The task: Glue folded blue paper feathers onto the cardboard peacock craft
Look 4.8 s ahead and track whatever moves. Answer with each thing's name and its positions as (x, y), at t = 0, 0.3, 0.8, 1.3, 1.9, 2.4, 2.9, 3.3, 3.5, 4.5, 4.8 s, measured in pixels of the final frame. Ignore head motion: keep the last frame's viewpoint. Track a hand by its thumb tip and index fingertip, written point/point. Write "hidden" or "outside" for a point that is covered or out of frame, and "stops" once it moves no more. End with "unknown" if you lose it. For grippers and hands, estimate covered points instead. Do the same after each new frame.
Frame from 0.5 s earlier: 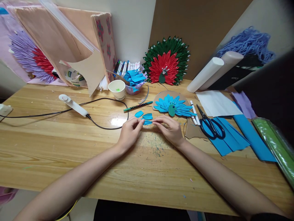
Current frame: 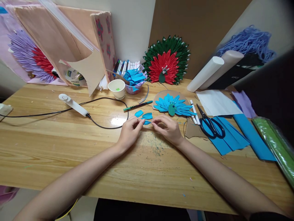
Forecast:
folded blue paper feather: (148, 121) (148, 123) (148, 122) (138, 115) (146, 124) (146, 124) (141, 119) (116, 119) (87, 122) (49, 127) (51, 126)
white hot glue gun: (74, 106) (74, 106) (74, 106) (74, 106) (74, 106) (74, 106) (74, 106) (74, 106) (74, 106) (69, 119) (71, 121)
left hand: (144, 120)/(143, 128) (145, 121)/(144, 128) (144, 124)/(147, 122) (140, 115)/(140, 116) (145, 122)/(145, 121) (146, 124)/(144, 120) (141, 119)/(141, 114) (110, 121)/(111, 120) (81, 128)/(82, 125) (47, 131)/(49, 130) (48, 131)/(50, 130)
right hand: (153, 124)/(152, 124) (154, 124)/(153, 125) (151, 123)/(152, 123) (156, 117)/(154, 118) (150, 125)/(149, 126) (149, 125)/(151, 126) (159, 115)/(154, 122) (152, 117)/(147, 125) (126, 116)/(124, 125) (73, 128)/(75, 129) (75, 130)/(77, 133)

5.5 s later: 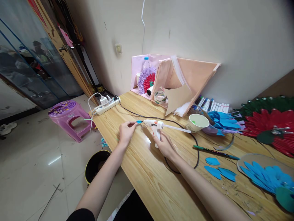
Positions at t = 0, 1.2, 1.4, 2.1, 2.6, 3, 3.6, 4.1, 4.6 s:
folded blue paper feather: (139, 122) (140, 125) (169, 140) (273, 169) (263, 161) (263, 202) (253, 203) (257, 211) (262, 217)
white hot glue gun: (155, 126) (154, 114) stops
blue cardboard peacock craft: (275, 179) (275, 179) (275, 179) (252, 167) outside outside outside stops
left hand: (138, 123)/(137, 123) (137, 125)/(137, 125) (167, 140)/(163, 138) (290, 177)/(264, 166) (272, 164)/(246, 153) (268, 197)/(253, 191) (256, 196)/(250, 196) (261, 204)/(255, 204) (265, 211)/(261, 210)
right hand: (154, 135)/(153, 138) (163, 131)/(164, 126) (258, 167)/(250, 160) outside outside outside outside outside outside

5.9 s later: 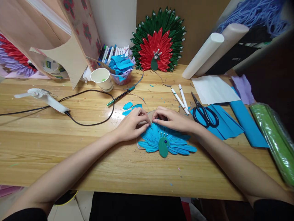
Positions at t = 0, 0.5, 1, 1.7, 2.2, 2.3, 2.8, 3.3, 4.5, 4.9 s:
left hand: (149, 125)/(151, 125) (145, 127)/(151, 129) (145, 128)/(152, 129) (146, 126)/(152, 126) (148, 120)/(148, 119) (149, 119)/(148, 118) (149, 120)/(147, 121) (149, 121)/(147, 123) (149, 123)/(146, 123) (151, 124)/(150, 125)

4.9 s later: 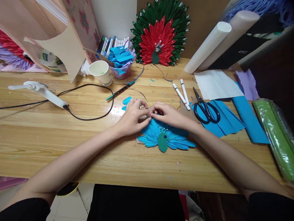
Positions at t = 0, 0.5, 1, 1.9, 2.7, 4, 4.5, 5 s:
blue cardboard peacock craft: (163, 133) (163, 132) (163, 132) (163, 132) (163, 132) (179, 100) (174, 98) (181, 99)
left hand: (151, 119)/(150, 120) (152, 120)/(151, 122) (153, 121)/(151, 123) (152, 122)/(152, 123) (148, 114)/(146, 114) (127, 109)/(126, 100) (127, 105)/(128, 101) (172, 95)/(174, 91)
right hand: (151, 115)/(151, 117) (151, 111)/(151, 115) (152, 111)/(151, 114) (151, 111)/(151, 115) (153, 109)/(150, 113) (192, 77)/(188, 80) (176, 102)/(173, 103) (197, 96)/(194, 94)

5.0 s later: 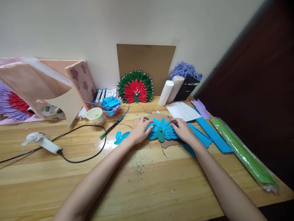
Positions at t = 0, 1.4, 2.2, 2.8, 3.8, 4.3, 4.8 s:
blue cardboard peacock craft: (160, 128) (156, 129) (154, 134) stops
blue paper feather piece: (125, 135) (125, 135) (136, 139) (142, 148) (141, 153) stops
left hand: (153, 126)/(154, 123) (126, 132)/(125, 126) (132, 141)/(133, 141) (141, 148)/(142, 151) (140, 148)/(140, 153) (139, 151)/(139, 154) (138, 149)/(137, 153)
right hand: (172, 124)/(170, 122) (167, 125)/(161, 125) (144, 144)/(141, 139) (144, 146)/(142, 145) (144, 152)/(141, 151) (140, 151)/(141, 151) (143, 149)/(145, 149)

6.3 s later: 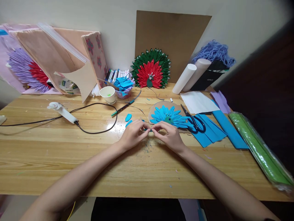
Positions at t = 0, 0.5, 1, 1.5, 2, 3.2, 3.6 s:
right hand: (154, 130)/(152, 130) (158, 127)/(157, 126) (156, 129)/(156, 130) (155, 130)/(153, 130) stops

